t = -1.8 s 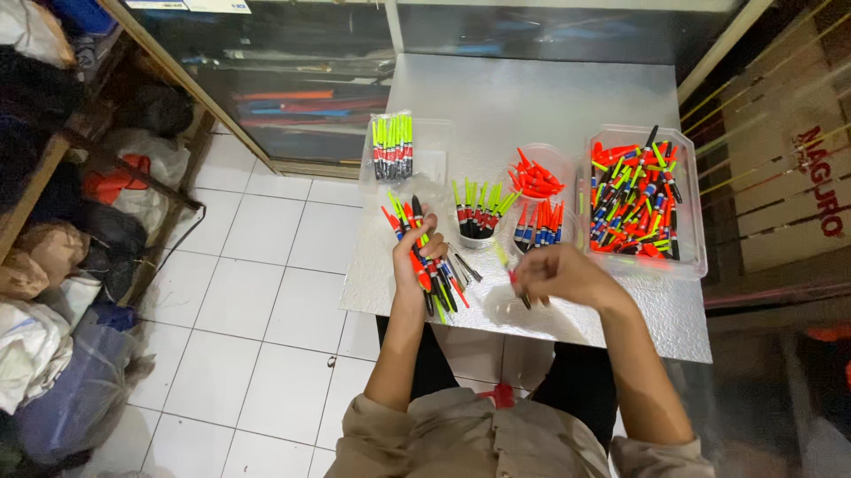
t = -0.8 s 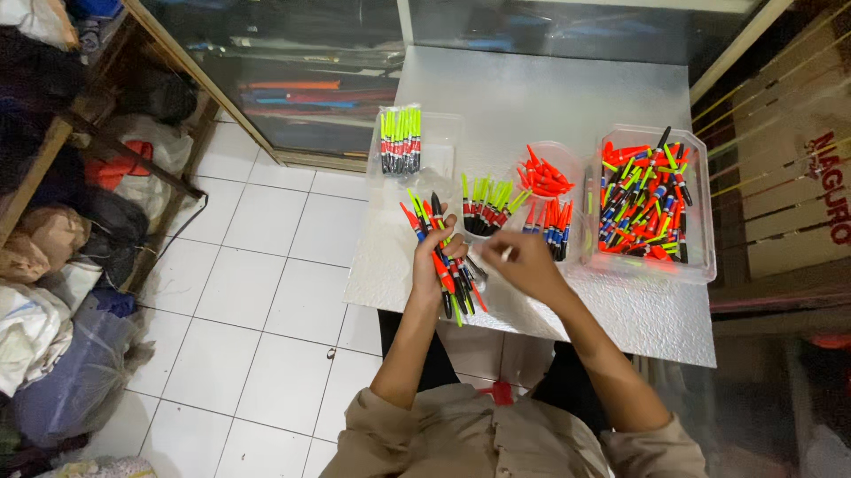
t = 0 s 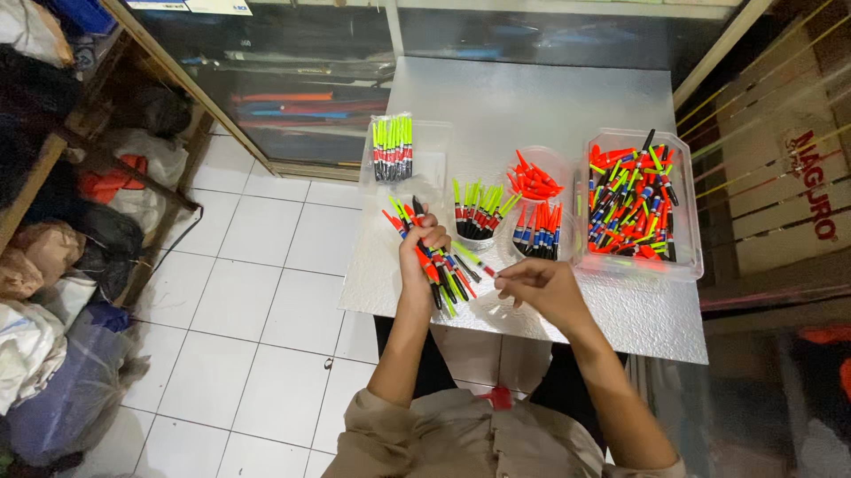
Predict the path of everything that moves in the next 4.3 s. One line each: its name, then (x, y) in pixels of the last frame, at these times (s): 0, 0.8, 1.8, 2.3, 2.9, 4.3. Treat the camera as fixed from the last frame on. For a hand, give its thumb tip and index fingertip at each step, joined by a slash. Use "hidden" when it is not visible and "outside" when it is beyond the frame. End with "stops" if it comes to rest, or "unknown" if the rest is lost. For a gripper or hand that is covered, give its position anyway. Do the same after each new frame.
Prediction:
yellow-tipped fishing float: (479, 263) (481, 213) hidden hidden hidden hidden
yellow-tipped fishing float: hidden hidden (469, 258) (532, 208) (481, 212) hidden
left hand: (432, 229)/(423, 220) (436, 239)/(426, 232) (440, 220)/(434, 229) (446, 228)/(430, 235) (448, 237)/(436, 241) (439, 239)/(428, 237)
right hand: (498, 288)/(499, 275) (479, 205)/(486, 183) (485, 268)/(487, 258) (525, 236)/(528, 236) (480, 213)/(485, 189) (503, 210)/(516, 194)

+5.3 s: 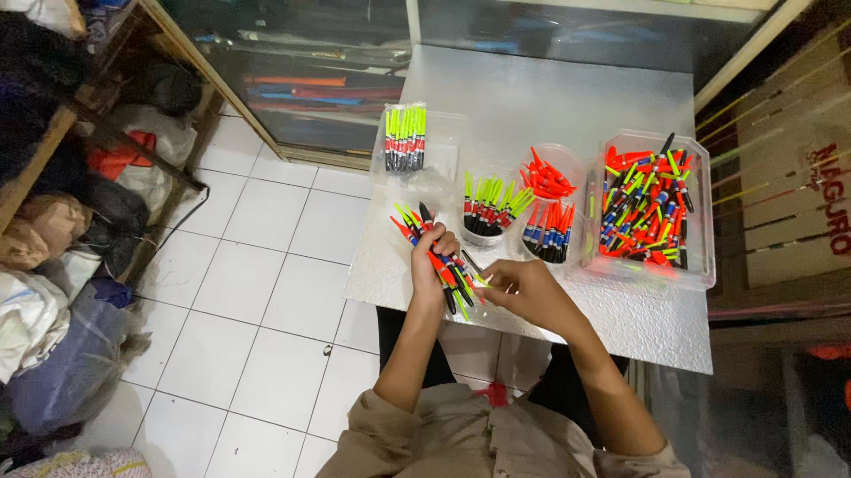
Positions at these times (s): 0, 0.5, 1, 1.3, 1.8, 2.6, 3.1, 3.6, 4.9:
bunch of mixed fishing floats: (436, 258) (436, 263) (444, 262) (446, 260) (443, 256) (476, 263) (490, 259) (490, 266) (446, 254)
yellow-tipped fishing float: (463, 270) (526, 206) (503, 212) hidden hidden hidden hidden hidden hidden
orange-tipped fishing float: hidden hidden hidden hidden (473, 265) (582, 227) (570, 228) hidden hidden
left hand: (444, 227)/(433, 228) (447, 232)/(435, 235) (455, 229)/(445, 233) (459, 228)/(446, 232) (454, 224)/(439, 232) (497, 242)/(485, 243) (518, 229)/(507, 228) (526, 255)/(514, 247) (462, 219)/(454, 220)
right hand: (480, 296)/(479, 283) (542, 193)/(538, 195) (502, 205)/(508, 198) (479, 241)/(482, 242) (487, 282)/(486, 291) (590, 211)/(590, 218) (567, 218)/(574, 202) (498, 226)/(504, 224) (483, 217)/(486, 217)

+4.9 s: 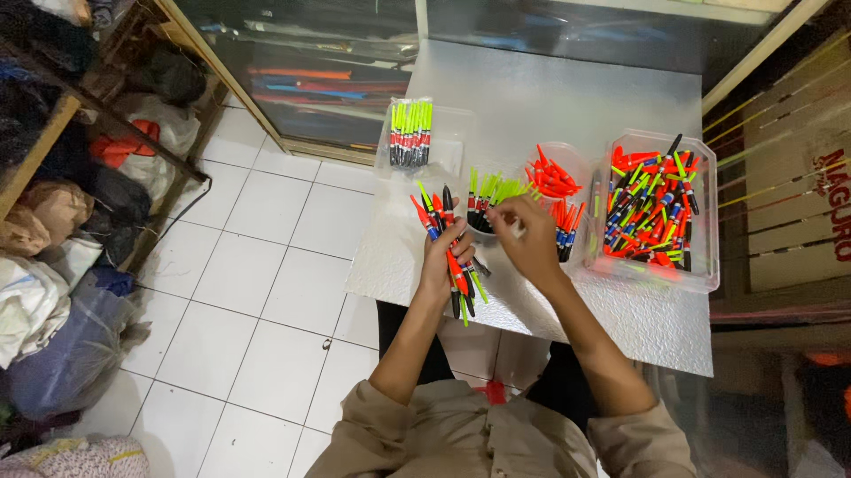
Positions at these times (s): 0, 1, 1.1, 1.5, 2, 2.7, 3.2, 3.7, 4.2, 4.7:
bunch of mixed fishing floats: (449, 250) (479, 226) (487, 222) (491, 214) (490, 230) (507, 249) (503, 248) (485, 239) (481, 233) (468, 232)
orange-tipped fishing float: hidden (572, 199) (570, 182) (550, 177) hidden hidden hidden hidden hidden hidden
orange-tipped fishing float: hidden hidden hidden hidden hidden (520, 245) (521, 254) (565, 222) hidden hidden
left hand: (467, 215)/(458, 216) (491, 185)/(489, 191) (495, 178)/(496, 179) (503, 171)/(499, 185) (489, 185)/(501, 194) (530, 213)/(525, 222) (519, 216)/(509, 221) (504, 203)/(495, 210) (497, 193)/(488, 206) (476, 190)/(471, 205)
right hand: (488, 214)/(490, 214) (568, 208)/(569, 201) (567, 186)/(576, 184) (537, 171)/(542, 168) (499, 222)/(504, 203) (530, 216)/(530, 211) (524, 228)/(526, 212) (566, 202)/(569, 197) (507, 267)/(506, 275) (513, 274)/(512, 272)

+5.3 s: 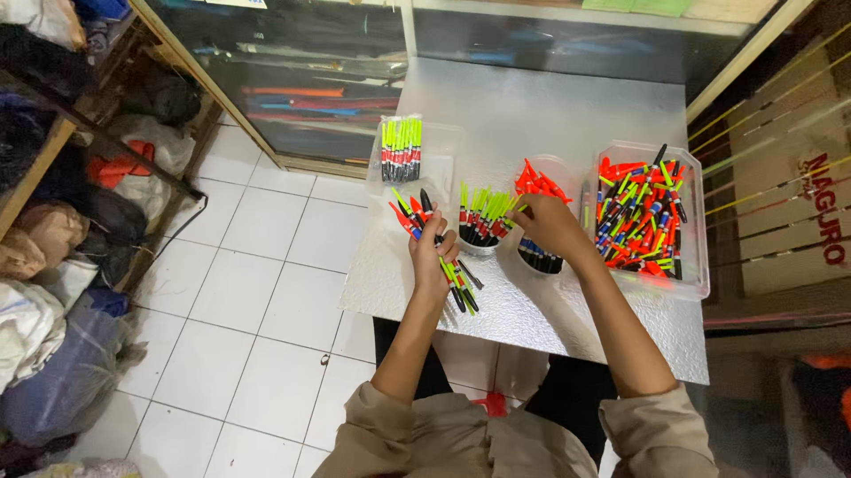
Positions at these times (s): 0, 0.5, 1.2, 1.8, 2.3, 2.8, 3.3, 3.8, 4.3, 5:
bunch of mixed fishing floats: (433, 250) (437, 245) (440, 245) (429, 249) (427, 248) (431, 249) (433, 243) (446, 242) (443, 243) (419, 238)
yellow-tipped fishing float: hidden hidden (474, 261) (523, 225) (505, 217) hidden hidden hidden hidden hidden
yellow-tipped fishing float: hidden hidden hidden hidden hidden (501, 232) (509, 254) (496, 220) hidden hidden
left hand: (438, 208)/(433, 223) (439, 204)/(435, 221) (432, 207)/(432, 210) (413, 207)/(417, 223) (413, 209)/(416, 224) (416, 207)/(422, 228) (441, 202)/(437, 210) (463, 207)/(453, 219) (453, 204)/(446, 220) (419, 197)/(417, 215)
right hand: (514, 214)/(514, 212) (485, 279)/(482, 281) (502, 288)/(503, 287) (549, 216)/(552, 205) (519, 202)/(521, 194) (489, 235)/(490, 226) (515, 265)/(507, 242) (496, 211)/(503, 198) (481, 250)/(484, 242) (525, 269)/(521, 259)

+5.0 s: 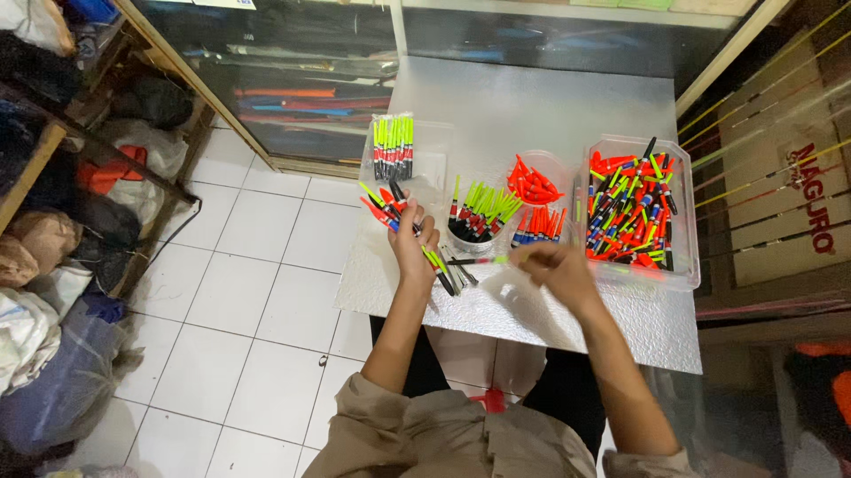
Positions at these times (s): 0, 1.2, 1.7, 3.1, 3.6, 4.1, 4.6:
bunch of mixed fishing floats: (412, 235) (420, 234) (413, 230) (392, 225) (403, 233) (426, 237) (429, 237)
yellow-tipped fishing float: (479, 260) (495, 231) (495, 231) hidden hidden hidden hidden
yellow-tipped fishing float: hidden (447, 255) (473, 252) hidden hidden hidden hidden
yellow-tipped fishing float: hidden hidden hidden (482, 238) (459, 197) (461, 193) (459, 204)
left hand: (412, 195)/(410, 212) (419, 196)/(422, 201) (407, 193)/(413, 208) (400, 198)/(399, 221) (417, 208)/(410, 230) (448, 224)/(438, 235) (449, 222)/(442, 236)
right hand: (519, 265)/(515, 254) (465, 280)/(471, 285) (501, 279)/(505, 277) (506, 258)/(506, 243) (460, 213)/(471, 214) (458, 206)/(472, 156) (451, 203)/(464, 205)

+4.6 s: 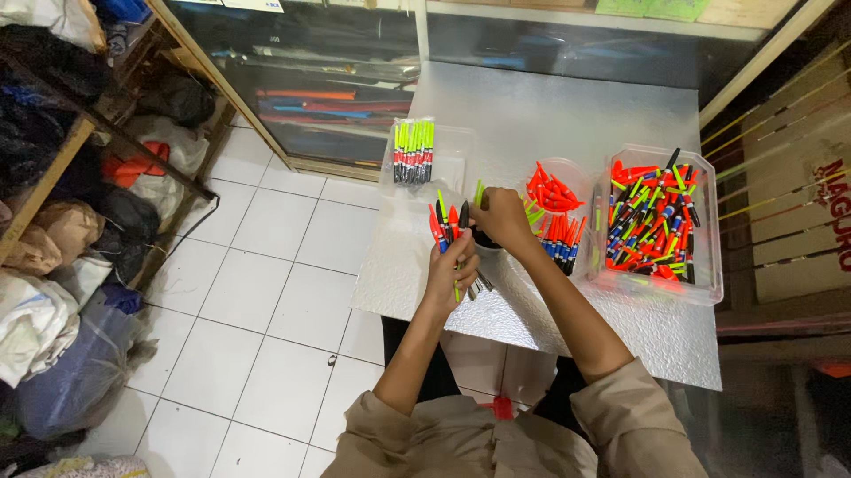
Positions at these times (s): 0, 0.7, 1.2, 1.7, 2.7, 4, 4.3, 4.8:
bunch of mixed fishing floats: (449, 240) (464, 245) (445, 242) (449, 240) (496, 252) (439, 251) (443, 244) (449, 242)
yellow-tipped fishing float: hidden (485, 219) (501, 210) (481, 211) hidden hidden hidden hidden
yellow-tipped fishing float: hidden hidden hidden hidden hidden (446, 273) (457, 263) (490, 257)
left hand: (469, 227)/(462, 240) (473, 220)/(480, 252) (457, 227)/(466, 237) (462, 228)/(471, 239) (514, 239)/(512, 263) (448, 235)/(457, 249) (454, 228)/(463, 238) (460, 227)/(474, 235)
right hand: (470, 208)/(482, 210) (488, 215)/(490, 207) (514, 200)/(506, 191) (489, 224)/(480, 222) (564, 200)/(569, 192) (518, 212)/(521, 205) (504, 233)/(506, 225) (497, 275)/(501, 261)

